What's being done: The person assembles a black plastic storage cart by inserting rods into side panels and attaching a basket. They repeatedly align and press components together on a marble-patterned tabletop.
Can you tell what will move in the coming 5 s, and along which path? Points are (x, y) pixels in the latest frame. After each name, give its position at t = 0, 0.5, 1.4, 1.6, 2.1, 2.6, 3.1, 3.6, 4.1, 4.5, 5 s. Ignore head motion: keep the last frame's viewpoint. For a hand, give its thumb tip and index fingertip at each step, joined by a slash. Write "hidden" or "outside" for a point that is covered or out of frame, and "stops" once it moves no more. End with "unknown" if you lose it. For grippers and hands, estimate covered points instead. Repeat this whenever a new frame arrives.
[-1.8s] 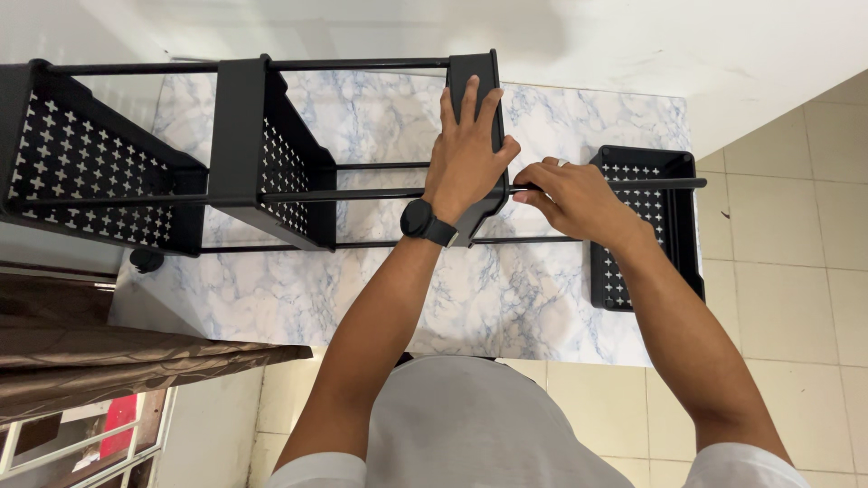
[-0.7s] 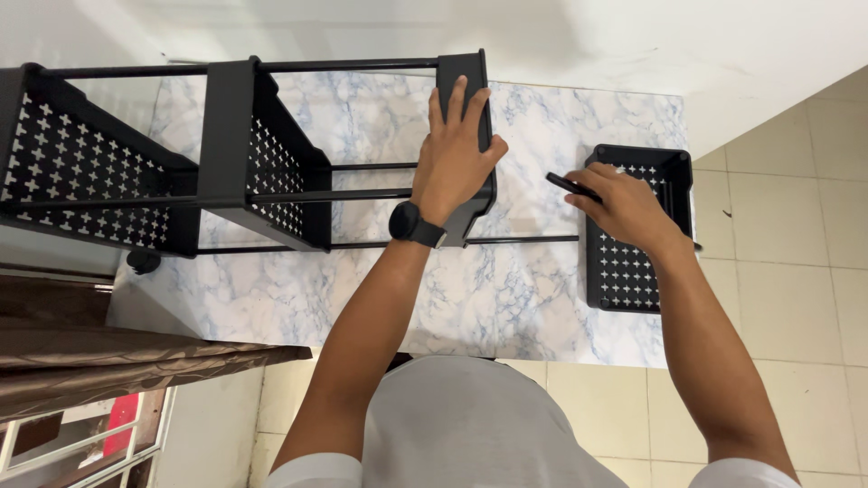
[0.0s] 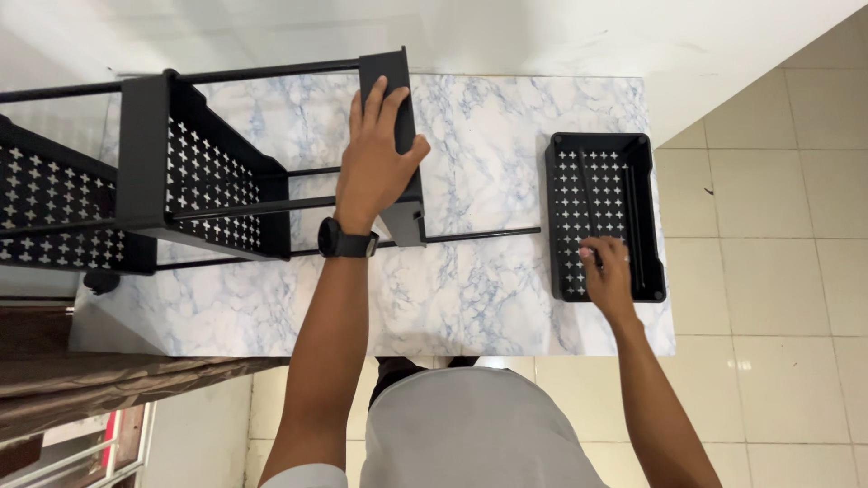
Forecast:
black three-tier cart frame: (190, 179) (192, 187) (177, 183) (169, 181) (142, 177) (173, 172) (185, 172) (173, 168) (158, 168) (158, 192) (177, 181)
black rod: (590, 207) (580, 211) (615, 216) stops
black rod: (483, 235) (483, 235) (483, 235) (483, 235) (483, 235) (483, 235) (483, 235) (474, 235) (477, 250) (497, 267) (504, 253)
left hand: (421, 141)/(404, 90) (416, 146)/(398, 95) (417, 141)/(397, 96) (415, 137)/(393, 99) (376, 143)/(376, 126) (263, 252)/(247, 243) (266, 244)/(220, 235) (243, 238)/(214, 234) (219, 221)/(192, 215) (210, 214)/(181, 212) (216, 195)/(194, 197)
right hand: (583, 250)/(583, 243) (570, 264)/(576, 249) (580, 261)/(597, 255) (564, 250)/(577, 242) (465, 261)/(468, 250) (420, 252)/(427, 229) (407, 238)/(419, 235) (403, 235)/(417, 243) (400, 225)/(412, 212) (396, 217)/(403, 220) (391, 198)/(399, 200)

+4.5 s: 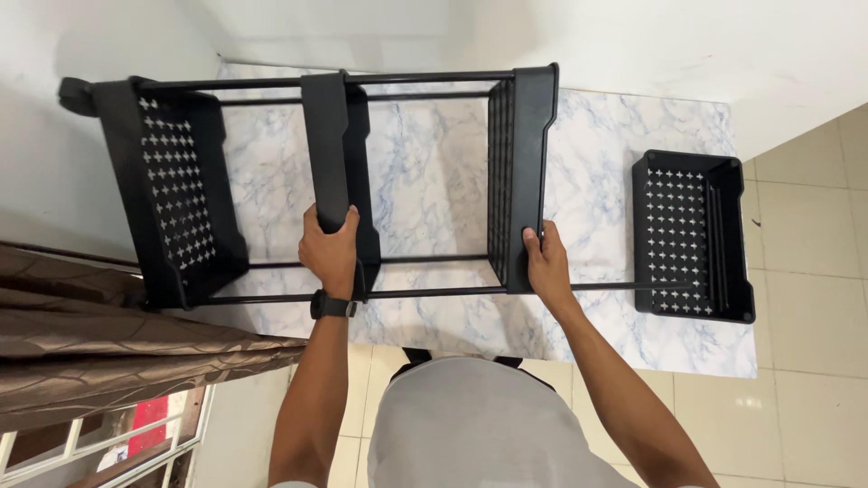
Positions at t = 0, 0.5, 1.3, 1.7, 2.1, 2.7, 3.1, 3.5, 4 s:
black three-tier cart frame: (334, 183) (347, 174) (347, 161) (351, 160) (348, 161) (347, 166) (343, 166) (340, 167) (350, 173)
black rod: (613, 286) (621, 273) (616, 252) (613, 247) (609, 243) (611, 251) (604, 253) (598, 249) (605, 253)
left hand: (353, 208)/(322, 203) (358, 190)/(332, 189) (358, 169)/(335, 173) (359, 162)/(336, 168) (362, 171)/(317, 134) (355, 188)/(327, 163) (347, 189)/(322, 172) (344, 189)/(319, 173) (535, 209)/(504, 176)
right hand: (528, 228)/(528, 231) (526, 210)/(527, 212) (522, 186)/(522, 190) (519, 180)/(521, 183) (513, 179)/(523, 196) (516, 205)/(528, 211) (511, 210)/(523, 206) (521, 225)/(527, 209) (536, 264)/(538, 248)

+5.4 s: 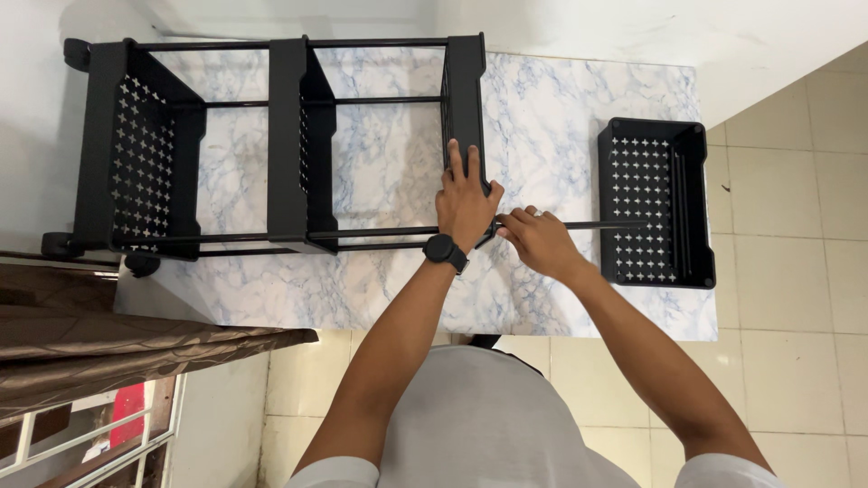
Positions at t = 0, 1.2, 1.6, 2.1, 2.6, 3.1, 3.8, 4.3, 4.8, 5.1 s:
right hand: (499, 233)/(501, 222) (503, 231)/(508, 233) (502, 230)/(510, 223) (503, 231)/(504, 228) (502, 234)/(508, 228) (506, 230)/(512, 237) (502, 238)/(499, 226) stops

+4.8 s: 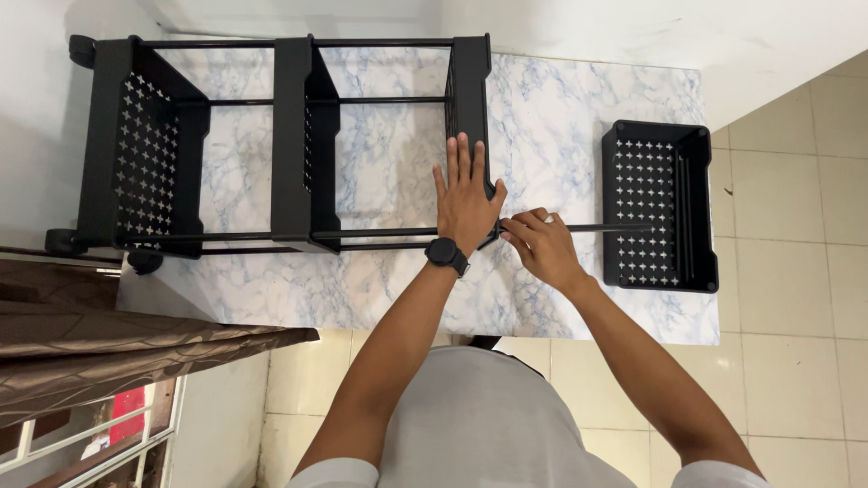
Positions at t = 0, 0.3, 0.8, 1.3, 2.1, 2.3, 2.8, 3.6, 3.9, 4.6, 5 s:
right hand: (504, 234)/(505, 226) (502, 233)/(503, 224) (505, 233)/(506, 230) (511, 210)/(518, 195) (504, 231)/(505, 219) (502, 233)/(507, 226) (503, 243)/(503, 224) (506, 235)/(504, 222) (505, 233)/(509, 234) (501, 232)/(498, 223) (501, 231)/(498, 224)

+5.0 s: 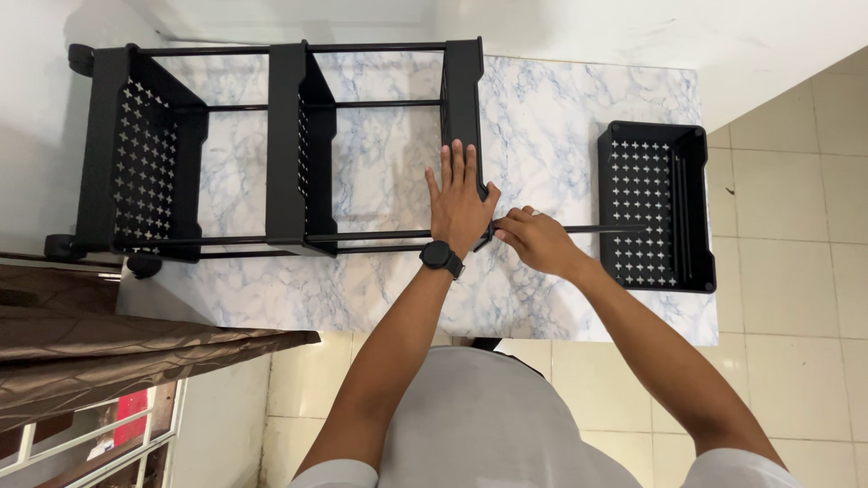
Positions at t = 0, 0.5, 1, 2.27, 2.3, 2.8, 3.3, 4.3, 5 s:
right hand: (498, 236)/(495, 228) (496, 229)/(497, 240) (498, 229)/(502, 238) (501, 236)/(506, 222) (500, 236)/(506, 224) (501, 231)/(508, 241) (500, 234)/(503, 225) (500, 234)/(500, 224) (505, 232)/(507, 229)

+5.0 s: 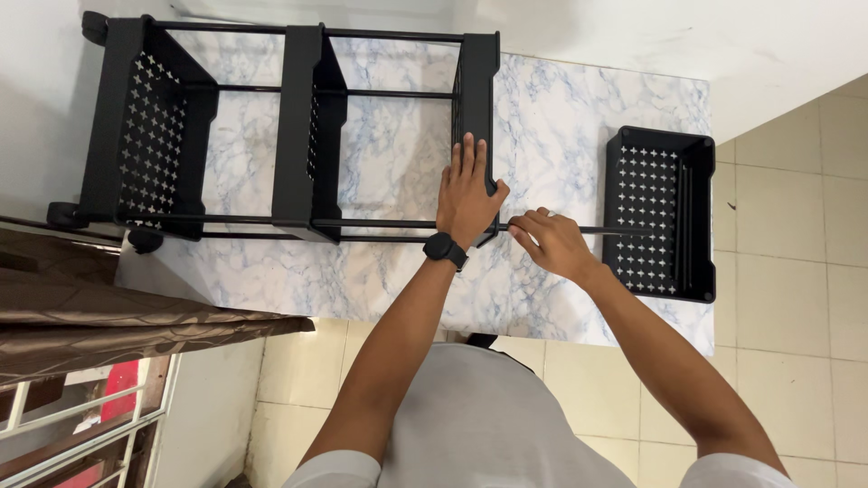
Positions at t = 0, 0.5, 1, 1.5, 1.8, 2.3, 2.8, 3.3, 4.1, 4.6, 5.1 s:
black rod: (575, 229) (576, 229) (574, 231) (573, 229) (575, 229) (572, 227) (576, 229) (574, 228) (594, 230) (657, 238) (669, 208)
right hand: (513, 230)/(515, 228) (510, 220)/(521, 242) (511, 232)/(511, 227) (509, 242)/(509, 223) (512, 234)/(509, 222) (514, 232)/(511, 219) (525, 228)/(520, 224) (526, 242)/(531, 223) (555, 223)/(566, 240) (652, 220)/(653, 221) (661, 229)/(671, 204)

